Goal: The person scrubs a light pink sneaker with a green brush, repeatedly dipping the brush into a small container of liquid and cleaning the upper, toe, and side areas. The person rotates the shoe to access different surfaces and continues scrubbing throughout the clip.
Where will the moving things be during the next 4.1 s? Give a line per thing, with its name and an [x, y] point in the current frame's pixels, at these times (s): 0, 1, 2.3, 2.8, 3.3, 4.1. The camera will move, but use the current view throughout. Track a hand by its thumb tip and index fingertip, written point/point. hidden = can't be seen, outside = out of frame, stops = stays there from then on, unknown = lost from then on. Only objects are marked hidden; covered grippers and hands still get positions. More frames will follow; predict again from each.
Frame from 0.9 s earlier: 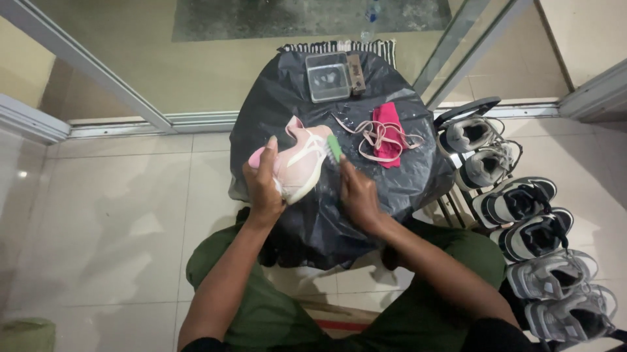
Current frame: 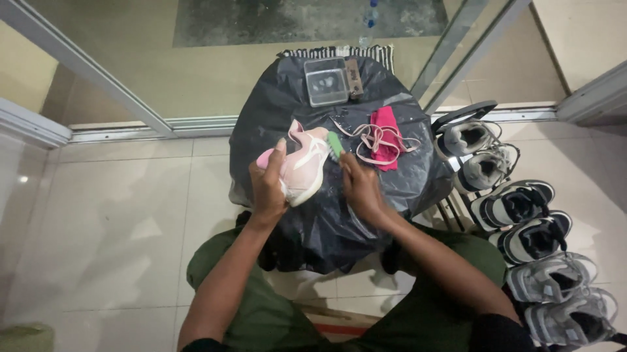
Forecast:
light pink sneaker: [302, 167] [310, 183] [316, 191] stops
green scrubbing brush: [335, 146] [323, 153] [341, 147] [342, 147] [342, 150] [340, 152]
left hand: [286, 144]/[293, 158] [299, 175]/[296, 199] [310, 206]/[328, 177] [316, 207]/[318, 195] [314, 200]/[320, 191] [315, 202]/[316, 190]
right hand: [343, 170]/[339, 156] [339, 177]/[334, 164] [352, 167]/[350, 152] stops

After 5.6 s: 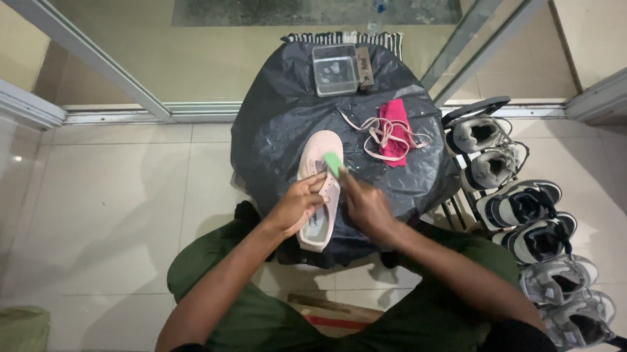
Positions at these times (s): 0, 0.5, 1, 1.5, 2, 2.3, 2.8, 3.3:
green scrubbing brush: [333, 163] [335, 168] [327, 180] [331, 176] [329, 155] [336, 178] [338, 191] [334, 188]
left hand: [326, 203]/[329, 173] [326, 201]/[328, 172] [325, 201]/[328, 167] [326, 203]/[326, 165] [330, 204]/[324, 160] [328, 207]/[326, 161] [328, 206]/[322, 159] [326, 205]/[321, 158]
right hand: [345, 191]/[339, 172] [348, 198]/[341, 177] [341, 213]/[333, 190] [346, 203]/[338, 186] [339, 184]/[334, 163] [344, 209]/[341, 187] [346, 222]/[342, 203] [343, 221]/[341, 198]

